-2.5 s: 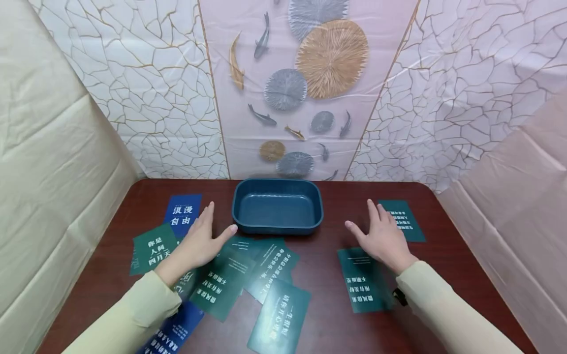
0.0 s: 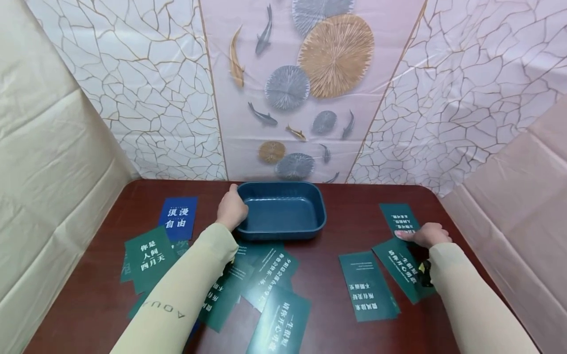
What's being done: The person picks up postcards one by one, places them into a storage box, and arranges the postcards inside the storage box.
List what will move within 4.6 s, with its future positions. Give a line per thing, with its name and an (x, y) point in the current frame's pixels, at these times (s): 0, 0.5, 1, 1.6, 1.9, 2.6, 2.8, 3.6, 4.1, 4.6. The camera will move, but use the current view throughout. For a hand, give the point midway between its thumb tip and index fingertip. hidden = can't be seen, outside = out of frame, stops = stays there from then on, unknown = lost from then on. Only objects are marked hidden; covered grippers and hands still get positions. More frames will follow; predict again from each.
green postcard with three short lines of white text: (401, 222) (403, 217) (364, 189) (318, 189) (307, 193) (293, 205) (289, 205) (279, 211) (277, 217) (280, 221)
right hand: (420, 230) (421, 216) (382, 187) (334, 184) (322, 188) (305, 197) (304, 198) (294, 203) (291, 213) (292, 216)

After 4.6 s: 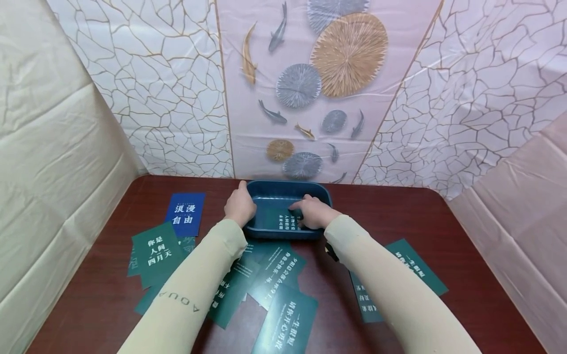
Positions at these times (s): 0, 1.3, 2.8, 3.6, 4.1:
right hand: (298, 216) (380, 219) (417, 264) stops

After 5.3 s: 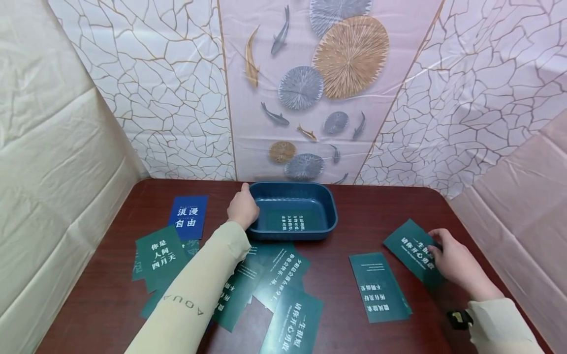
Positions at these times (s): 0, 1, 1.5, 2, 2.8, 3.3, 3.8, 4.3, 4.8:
green postcard reading 一生很短 请你开心勇敢: (419, 253) (388, 214) (358, 202) (339, 199) (305, 193) (297, 203) (294, 204) (291, 210) (289, 217)
right hand: (433, 240) (407, 201) (374, 189) (354, 185) (318, 180) (306, 191) (304, 196) (303, 199) (298, 208)

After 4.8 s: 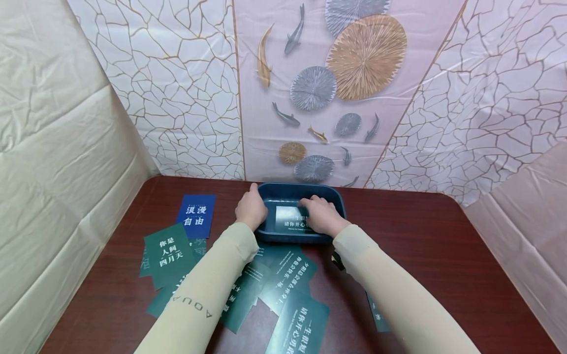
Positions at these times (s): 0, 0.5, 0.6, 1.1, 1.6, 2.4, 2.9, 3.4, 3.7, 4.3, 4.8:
green postcard reading 微风徐来 所有美好 不期而至: (377, 314) (377, 314) (377, 314) (377, 314) (377, 314) (377, 314) (387, 297) stops
right hand: (307, 211) (305, 212) (305, 213) (304, 214) (311, 205) (387, 255) (392, 282) stops

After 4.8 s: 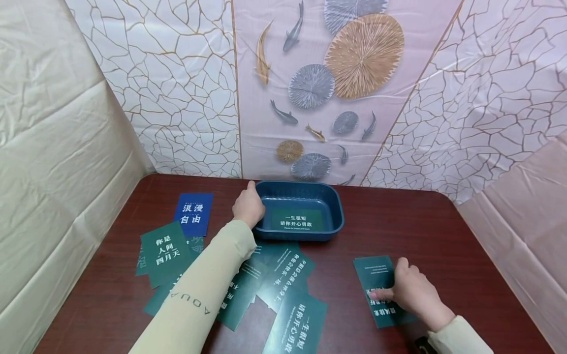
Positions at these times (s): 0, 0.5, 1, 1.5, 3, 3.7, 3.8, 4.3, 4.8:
green postcard reading 微风徐来 所有美好 不期而至: (384, 290) (380, 287) (389, 267) (379, 219) (313, 197) (303, 204) (302, 205) (300, 207) (294, 213)
right hand: (388, 281) (387, 280) (400, 248) (395, 206) (322, 182) (313, 193) (312, 194) (305, 198) (301, 205)

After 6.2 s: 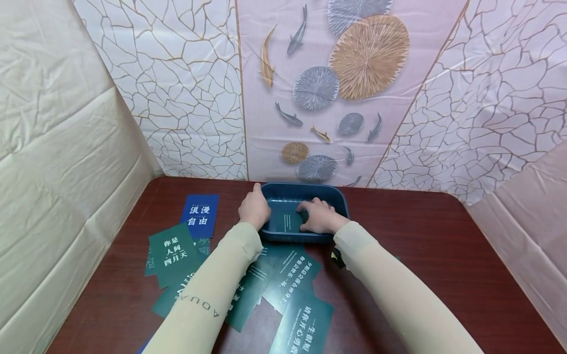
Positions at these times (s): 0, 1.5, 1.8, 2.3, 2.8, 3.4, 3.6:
green postcard with small white corner text: (389, 306) (389, 306) (395, 293) stops
right hand: (303, 218) (397, 261) (401, 272) (399, 278) (402, 280) stops

